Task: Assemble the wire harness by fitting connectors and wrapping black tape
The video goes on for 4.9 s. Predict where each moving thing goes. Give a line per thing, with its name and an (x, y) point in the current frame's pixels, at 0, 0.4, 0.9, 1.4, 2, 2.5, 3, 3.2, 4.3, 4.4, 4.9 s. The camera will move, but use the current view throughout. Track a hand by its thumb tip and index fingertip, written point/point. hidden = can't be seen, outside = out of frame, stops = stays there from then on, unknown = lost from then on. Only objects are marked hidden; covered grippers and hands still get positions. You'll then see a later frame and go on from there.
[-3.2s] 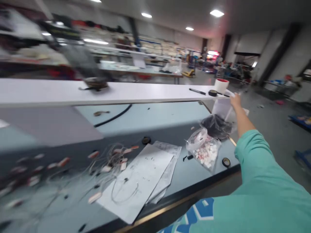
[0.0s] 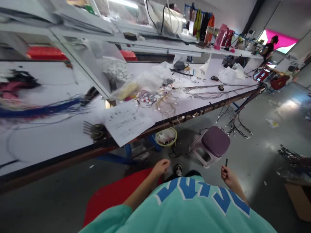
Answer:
black pen: (226, 166) (213, 103) (194, 95) (202, 94) (203, 91) (207, 88) (208, 89) (208, 87) (212, 85) stops
white connector with multicolored wire bundle: hidden (191, 96) (191, 96) (197, 93) (198, 92) (204, 91) stops
left hand: (173, 162)/(172, 163) (182, 123)/(180, 126) (193, 101)/(190, 102) (201, 93)/(198, 95) (202, 92)/(200, 93) (205, 92)/(203, 91) (207, 92)/(206, 92) (207, 91)/(206, 92) (206, 94)/(204, 91) stops
right hand: (221, 164)/(224, 168) (209, 106)/(208, 106) (195, 98)/(194, 99) (201, 94)/(201, 95) (202, 93)/(202, 93) (205, 91)/(202, 90) (206, 92)/(205, 92) (207, 90)/(203, 90) (207, 89)/(207, 88) stops

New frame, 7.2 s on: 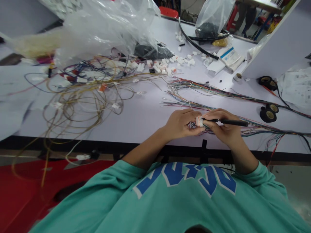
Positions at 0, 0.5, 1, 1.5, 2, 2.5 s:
black pen: (226, 122) (228, 107) (225, 105) (222, 102) (224, 106) (222, 107)
left hand: (205, 130)/(202, 118) (207, 130)/(202, 121) (207, 129)/(200, 126) (206, 129)/(205, 129) (207, 135)/(201, 132) (208, 136)/(200, 132)
right hand: (204, 121)/(205, 123) (207, 115)/(208, 114) (207, 115)/(206, 109) (206, 114)/(229, 85) (209, 117)/(239, 91) (208, 117)/(238, 92)

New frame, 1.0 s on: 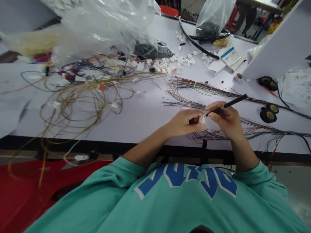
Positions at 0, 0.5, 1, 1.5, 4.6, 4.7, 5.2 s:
white connector with multicolored wire bundle: (202, 120) (205, 123) (204, 125) (204, 125) (191, 103) (189, 96) (181, 98)
left hand: (208, 129)/(201, 126) (207, 130)/(205, 129) (208, 136)/(202, 132) (209, 136)/(201, 133) (194, 107)/(194, 102) (190, 100)/(194, 95) (176, 100)/(189, 99)
right hand: (208, 115)/(207, 109) (207, 114)/(230, 85) (210, 117)/(241, 92) (209, 118)/(241, 92) outside outside (190, 109)/(187, 106)

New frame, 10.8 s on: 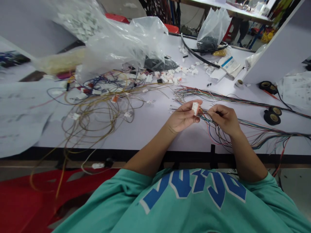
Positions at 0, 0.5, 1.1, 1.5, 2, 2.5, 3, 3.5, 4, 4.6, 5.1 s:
white connector with multicolored wire bundle: (195, 109) (197, 109) (198, 111) (199, 111) (200, 112) (201, 112) (200, 112) (200, 110) (202, 112) (201, 111) (197, 108)
left hand: (197, 112)/(201, 103) (199, 114)/(202, 104) (200, 116)/(202, 106) (201, 116)/(204, 106) (202, 117)/(205, 107) (202, 117)/(205, 107) (203, 117)/(205, 107) (203, 116)/(206, 106) (204, 117)/(206, 108) (204, 116)/(205, 108) (200, 112)/(201, 104)

